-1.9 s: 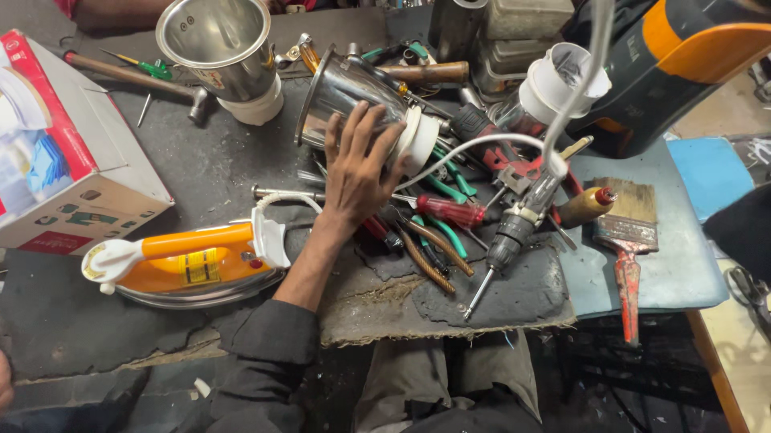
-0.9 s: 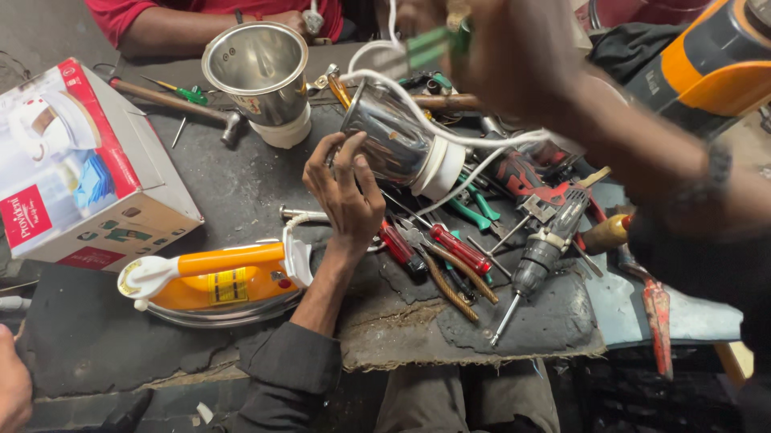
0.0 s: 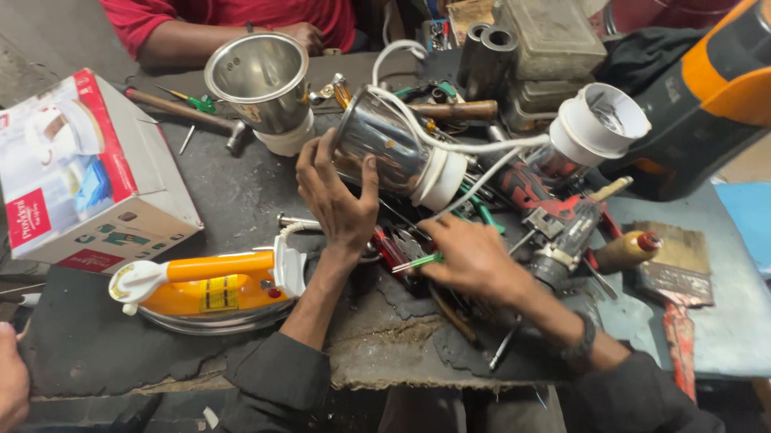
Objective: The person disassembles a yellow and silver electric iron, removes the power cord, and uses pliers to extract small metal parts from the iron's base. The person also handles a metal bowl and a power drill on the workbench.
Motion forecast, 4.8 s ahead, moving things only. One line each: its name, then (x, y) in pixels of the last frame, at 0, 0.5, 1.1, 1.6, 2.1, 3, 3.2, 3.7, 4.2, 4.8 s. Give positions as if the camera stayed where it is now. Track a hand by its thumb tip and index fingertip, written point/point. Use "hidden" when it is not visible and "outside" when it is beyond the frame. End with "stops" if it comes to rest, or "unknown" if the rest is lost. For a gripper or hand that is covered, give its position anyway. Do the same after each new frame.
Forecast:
small green screwdriver: (419, 261) (416, 256) (423, 257) (417, 255) (420, 252) (415, 256) (414, 254) (416, 255) (417, 254) (433, 233)
left hand: (372, 159)/(327, 131) (376, 173)/(355, 148) (412, 200)/(415, 188) (411, 196)/(418, 186) (398, 203)/(404, 189) (121, 301)/(119, 251) (115, 301)/(115, 251) (86, 302)/(120, 247) (73, 298)/(115, 246) (65, 292)/(56, 275)
right hand: (420, 264)/(421, 223) (414, 259)/(416, 225) (418, 260)/(416, 229) (419, 259)/(420, 230) (418, 260)/(414, 229) (408, 260)/(413, 231) (408, 260)/(413, 232) (407, 259)/(415, 231) (410, 257)/(417, 229) (421, 237)/(434, 205)

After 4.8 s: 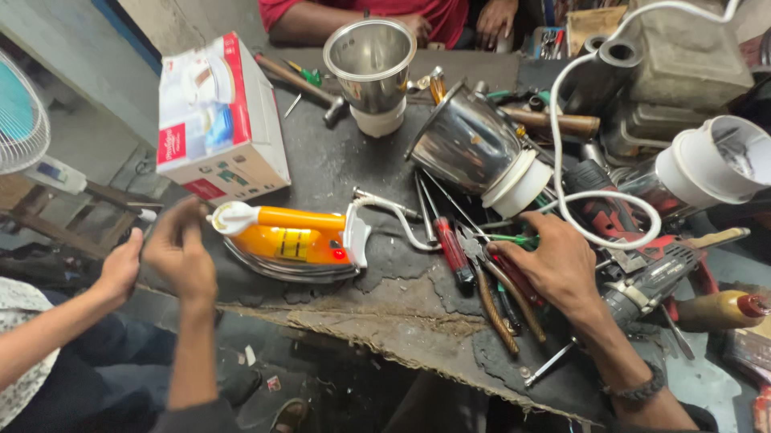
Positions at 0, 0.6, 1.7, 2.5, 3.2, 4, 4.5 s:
yellow and silver electric iron: (290, 242) (290, 242) (327, 217) (355, 210) (358, 213) (347, 214) (345, 212)
small green screwdriver: (513, 239) (532, 220) stops
left hand: (197, 208)/(194, 193) (231, 302)/(212, 286) (246, 177)/(262, 127) (286, 173)/(303, 147) (324, 206)/(316, 160) (328, 212)/(310, 157) (325, 209)/(309, 156)
right hand: (501, 239)/(522, 212) (327, 221)/(328, 187) (368, 215)/(363, 218) (385, 202)/(383, 213) (386, 200)/(384, 213) (386, 210)/(382, 217) (380, 207)/(374, 210)

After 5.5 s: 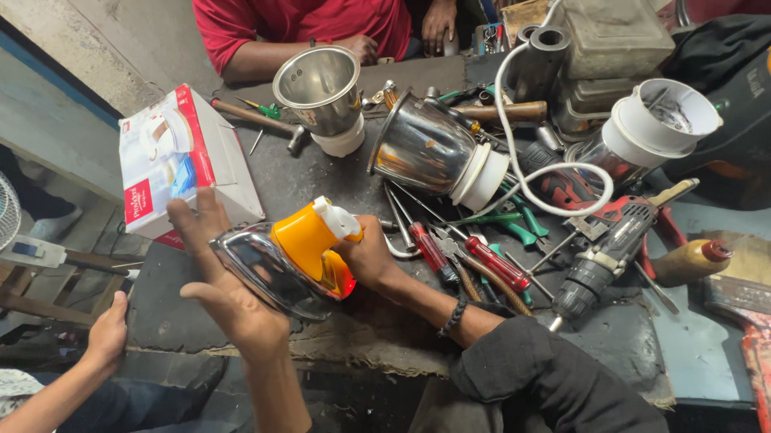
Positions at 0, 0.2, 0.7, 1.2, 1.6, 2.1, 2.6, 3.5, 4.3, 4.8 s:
yellow and silver electric iron: (293, 256) (293, 252) (295, 256) (285, 260) (277, 261) (274, 264) (272, 268) (268, 270) (271, 263) (292, 242)
left hand: (198, 288)/(183, 210) (259, 268)/(207, 216) (319, 301)/(313, 289) (337, 300)/(323, 299) (334, 298)/(321, 296) (330, 300)/(314, 295) (328, 300)/(314, 299) (327, 300)/(311, 300) (255, 297)/(229, 250) (256, 251)/(214, 182)
right hand: (330, 240)/(321, 240) (331, 235)/(329, 240) (335, 237)/(332, 244) (327, 243)/(320, 246) (322, 246)/(312, 244) (316, 246)/(309, 245) (309, 249)/(302, 247) (306, 250)/(300, 247) (309, 246)/(300, 242) (326, 237)/(319, 239)

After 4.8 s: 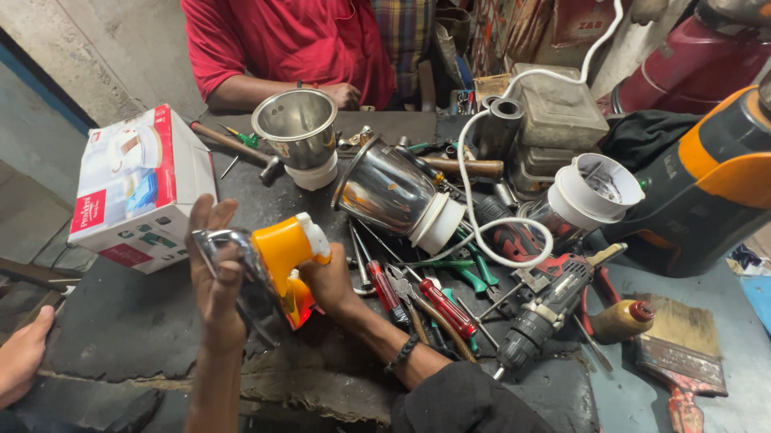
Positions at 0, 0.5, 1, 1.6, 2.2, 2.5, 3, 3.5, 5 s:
left hand: (231, 266)/(200, 198) (237, 271)/(202, 204) (240, 333)/(251, 300) (255, 318)/(219, 288) (242, 315)/(211, 283) (242, 317)/(215, 285) (256, 306)/(227, 274) (254, 300)/(225, 269) (240, 356)/(187, 272)

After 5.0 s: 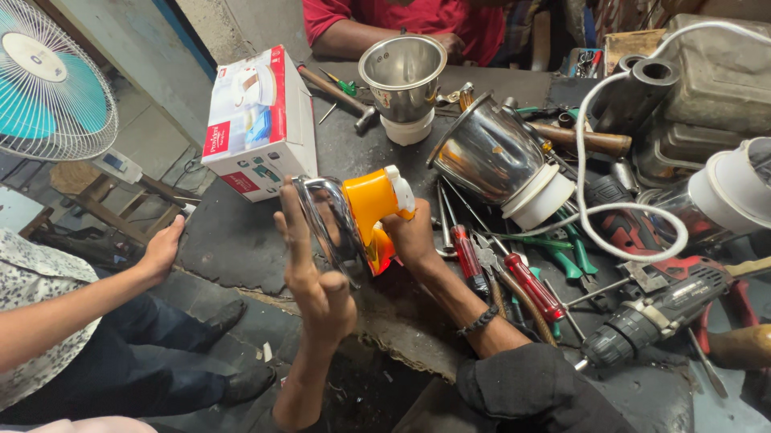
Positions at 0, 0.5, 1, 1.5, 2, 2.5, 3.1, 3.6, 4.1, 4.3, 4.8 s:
yellow and silver electric iron: (357, 219) (356, 219) (359, 217) (335, 222) (346, 220) (342, 222) (345, 221) (359, 216) (364, 221) (359, 227) (360, 227)
left hand: (332, 288)/(290, 202) (353, 289)/(324, 228) (352, 286)/(342, 231) (325, 259)/(278, 189) (350, 275)/(346, 239) (276, 196)/(296, 158) (294, 244)/(297, 190) (339, 252)/(330, 202) (297, 256)/(325, 252) (293, 256)/(326, 279) (296, 256)/(331, 271)

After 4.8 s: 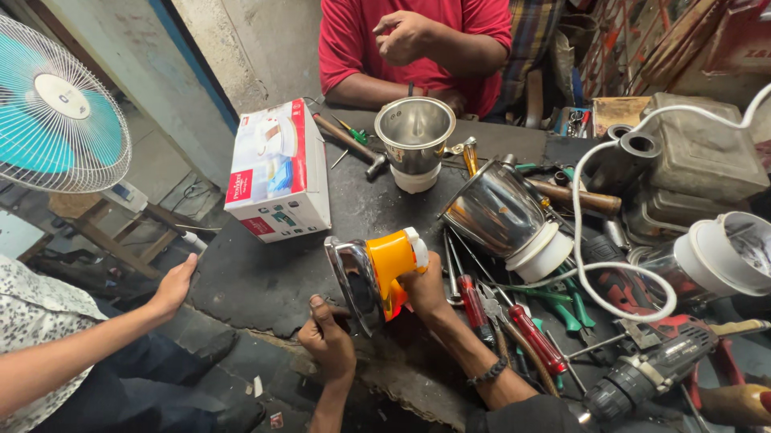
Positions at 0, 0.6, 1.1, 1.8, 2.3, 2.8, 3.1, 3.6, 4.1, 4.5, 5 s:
left hand: (316, 301)/(346, 315) (322, 313)/(318, 285) (331, 325)/(335, 251) (350, 329)/(342, 271) (313, 314)/(271, 257) (401, 413)/(403, 408) (330, 361)/(343, 357) (324, 299)/(328, 289) (334, 313)/(328, 288) (346, 307)/(338, 287) (368, 330)/(350, 295)

